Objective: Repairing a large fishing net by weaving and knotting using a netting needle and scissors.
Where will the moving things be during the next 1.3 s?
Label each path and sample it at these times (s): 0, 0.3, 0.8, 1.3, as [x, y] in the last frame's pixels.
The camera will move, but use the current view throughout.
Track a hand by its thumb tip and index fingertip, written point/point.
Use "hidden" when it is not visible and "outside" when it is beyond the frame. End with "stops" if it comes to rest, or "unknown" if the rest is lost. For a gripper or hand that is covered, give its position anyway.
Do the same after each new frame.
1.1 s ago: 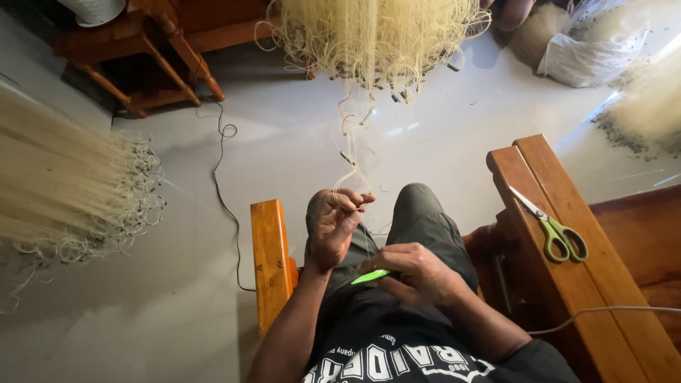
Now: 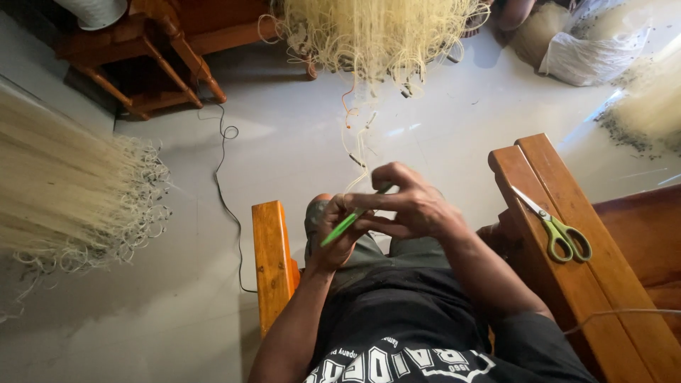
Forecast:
green netting needle: [343, 227] [340, 287] [395, 259] [359, 198]
pale yellow fishing net with weighted edge cord: [359, 172] [347, 167] [332, 159] [342, 163]
left hand: [369, 220]/[353, 214] [362, 208]/[347, 204] [318, 200]/[318, 192] [340, 209]/[332, 200]
right hand: [362, 222]/[357, 202] [358, 296]/[338, 302] [406, 262]/[395, 260] [377, 203]/[372, 195]

